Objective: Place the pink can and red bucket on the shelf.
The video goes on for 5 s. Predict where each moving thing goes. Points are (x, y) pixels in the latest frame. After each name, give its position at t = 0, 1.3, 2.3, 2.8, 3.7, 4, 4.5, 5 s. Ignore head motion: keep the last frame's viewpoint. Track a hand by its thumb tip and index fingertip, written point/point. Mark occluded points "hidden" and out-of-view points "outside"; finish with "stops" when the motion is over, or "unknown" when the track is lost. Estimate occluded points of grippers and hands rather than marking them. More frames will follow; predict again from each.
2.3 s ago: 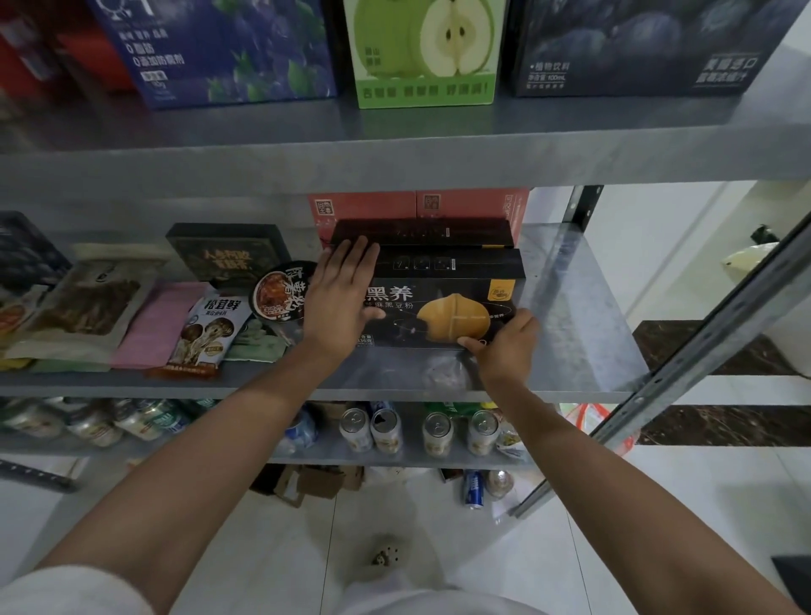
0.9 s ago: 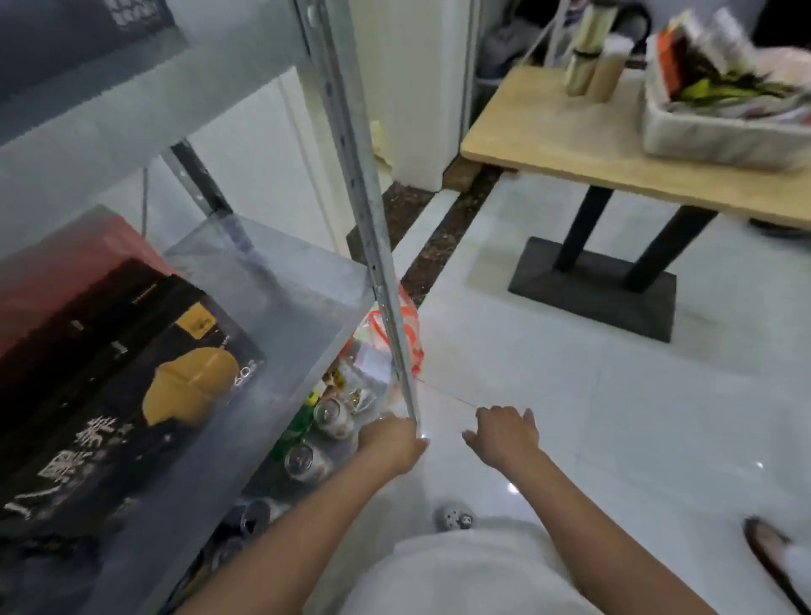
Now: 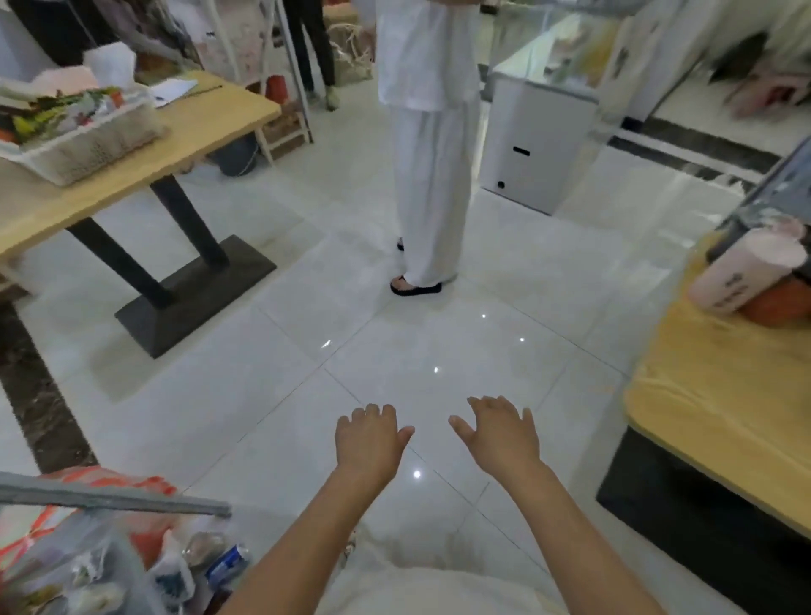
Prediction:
pink can: (745, 269) (745, 269) (752, 267) (785, 320) outside outside outside outside
left hand: (409, 422)/(387, 410) outside (772, 285)/(762, 236) outside/(797, 292) outside outside outside outside
right hand: (452, 411)/(470, 393) outside outside outside outside outside outside outside

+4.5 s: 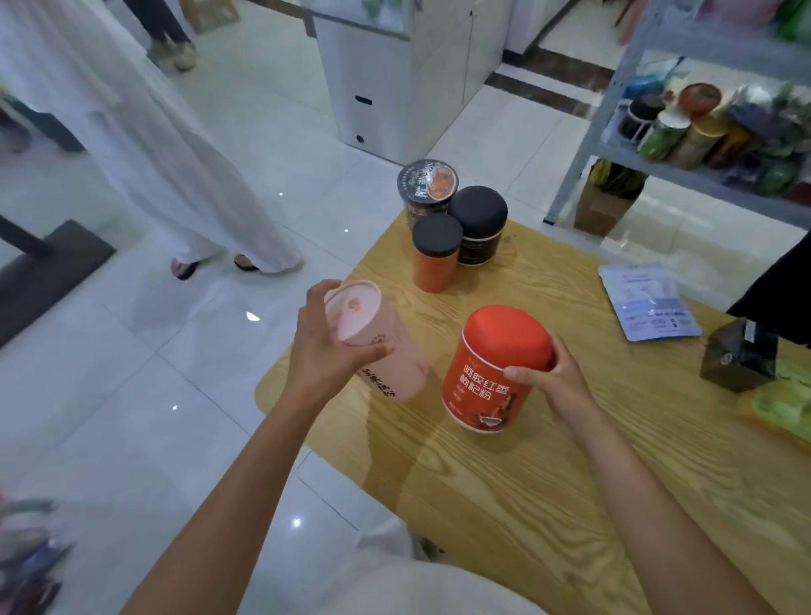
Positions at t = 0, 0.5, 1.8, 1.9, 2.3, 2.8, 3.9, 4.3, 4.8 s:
pink can: (376, 340) (212, 489) outside outside outside outside outside outside outside
wide red tub with red lid: (495, 369) (322, 460) outside outside outside outside outside outside outside
left hand: (394, 347)/(344, 281) (214, 457)/(103, 427) outside outside outside outside outside outside outside
right hand: (501, 383)/(516, 328) (331, 460)/(327, 348) outside outside outside outside outside outside outside

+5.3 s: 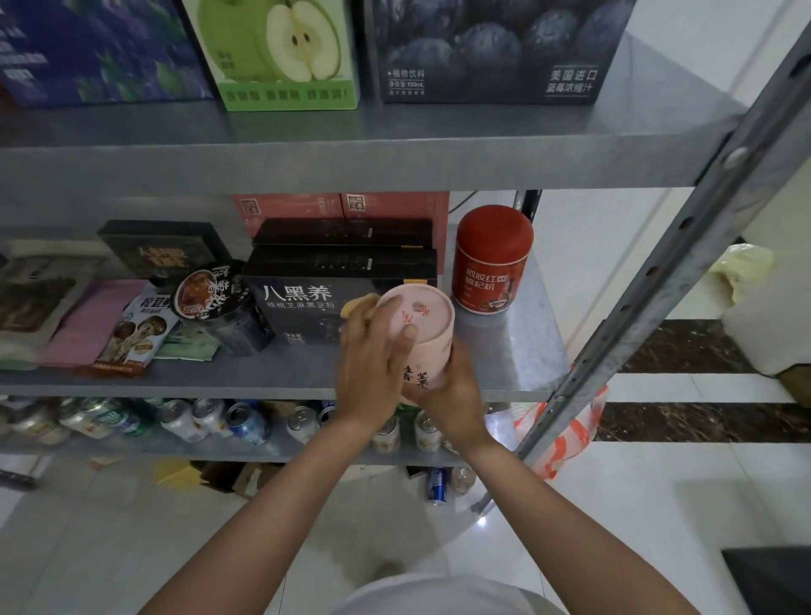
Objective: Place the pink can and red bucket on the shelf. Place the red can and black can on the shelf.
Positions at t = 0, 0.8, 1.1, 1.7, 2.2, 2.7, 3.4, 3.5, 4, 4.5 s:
pink can: (417, 340) (483, 308) (484, 307) (478, 318) stops
left hand: (413, 320)/(397, 295) (371, 301)/(356, 261) (371, 303)/(355, 261) (369, 315)/(357, 261) (536, 550)/(533, 513) outside outside outside unknown
right hand: (390, 381)/(431, 334) (455, 342)/(500, 312) (454, 340)/(501, 310) (481, 379)/(524, 354) (601, 585)/(627, 589) outside outside outside unknown

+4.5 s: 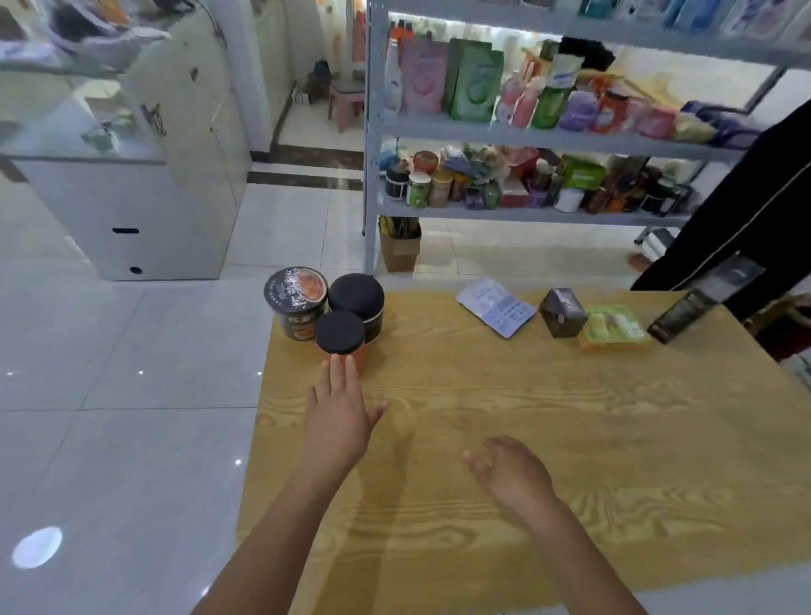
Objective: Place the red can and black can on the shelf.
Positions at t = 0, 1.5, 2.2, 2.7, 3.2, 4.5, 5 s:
red can with black lid: (341, 340) (343, 361) (350, 456) outside hidden hidden hidden
black jar with white trim: (357, 304) (390, 333) (423, 419) outside hidden hidden hidden
left hand: (384, 391)/(346, 349) (365, 372)/(336, 334) (369, 434)/(313, 417) outside unknown
right hand: (466, 449)/(484, 439) (387, 367)/(387, 305) (411, 445)/(404, 377) outside unknown

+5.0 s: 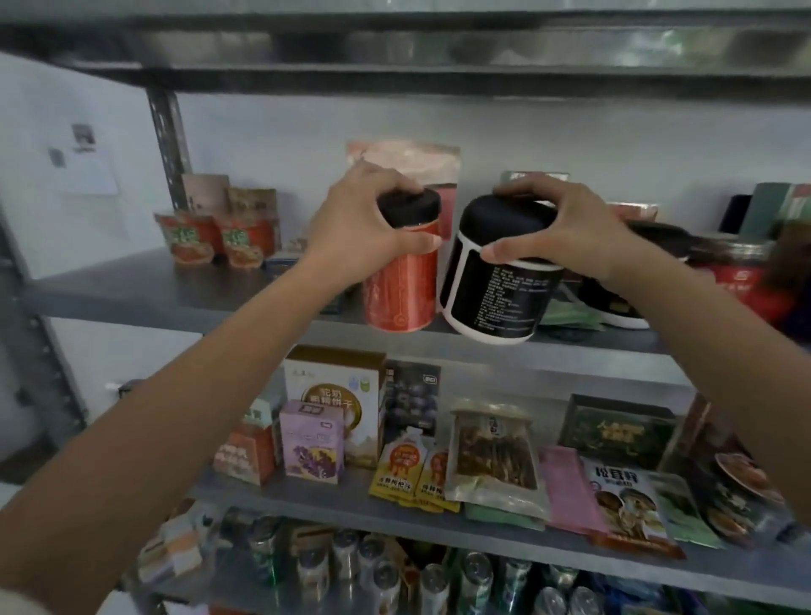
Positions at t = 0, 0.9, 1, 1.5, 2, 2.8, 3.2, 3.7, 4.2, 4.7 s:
red can with black lid: (403, 261) (58, 244) (49, 232) (75, 242) (106, 240) (140, 238) (136, 236) (148, 234) (144, 234) hidden
black jar with white trim: (502, 269) (220, 289) (212, 272) (254, 255) (273, 253) (285, 252) (279, 249) stops
left hand: (440, 238)/(421, 186) (82, 207)/(86, 180) (72, 196)/(66, 171) (90, 234)/(90, 188) (113, 242)/(113, 189) (125, 244)/(140, 190) (134, 236)/(145, 191) (143, 236)/(153, 194) (139, 234)/(139, 180) outside
right hand: (483, 251)/(489, 188) (51, 263)/(91, 205) (59, 243)/(90, 190) (185, 230)/(160, 197) (193, 252)/(207, 205) (221, 247)/(225, 201) (196, 239)/(222, 202) (199, 243)/(218, 202) (197, 252)/(227, 206) outside

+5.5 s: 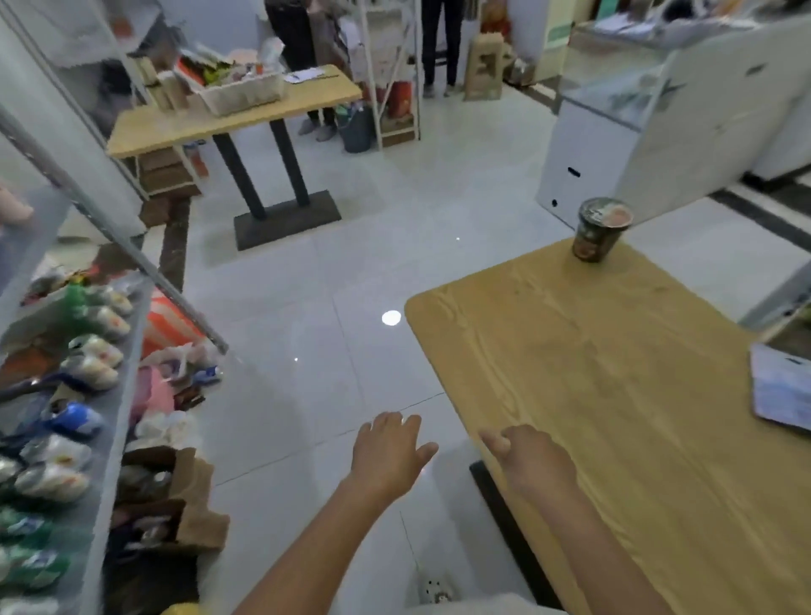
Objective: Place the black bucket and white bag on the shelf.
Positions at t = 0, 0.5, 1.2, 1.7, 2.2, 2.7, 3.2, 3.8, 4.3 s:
black instant noodle cup: (601, 228) (601, 228) (601, 228) (598, 217) (606, 241) (633, 284) (602, 332) (548, 423) (539, 437)
flat white pouch: (783, 387) (783, 387) (783, 387) (798, 382) (740, 370) (698, 373) (661, 427) (620, 498) (612, 540)
left hand: (435, 437)/(418, 413) (572, 435)/(560, 409) (592, 311)/(595, 292) (612, 250)/(626, 212) (608, 257)/(623, 228) (623, 289)/(662, 269) (601, 344)/(633, 321) (548, 445)/(580, 418) (565, 476)/(566, 404)
right hand: (480, 424)/(501, 441) (642, 474)/(644, 502) (667, 355)/(675, 381) (740, 351)/(768, 362) (677, 348)/(719, 352) (676, 361)/(726, 361) (646, 464)/(673, 426) (626, 500)/(671, 481) (620, 571)/(638, 552)

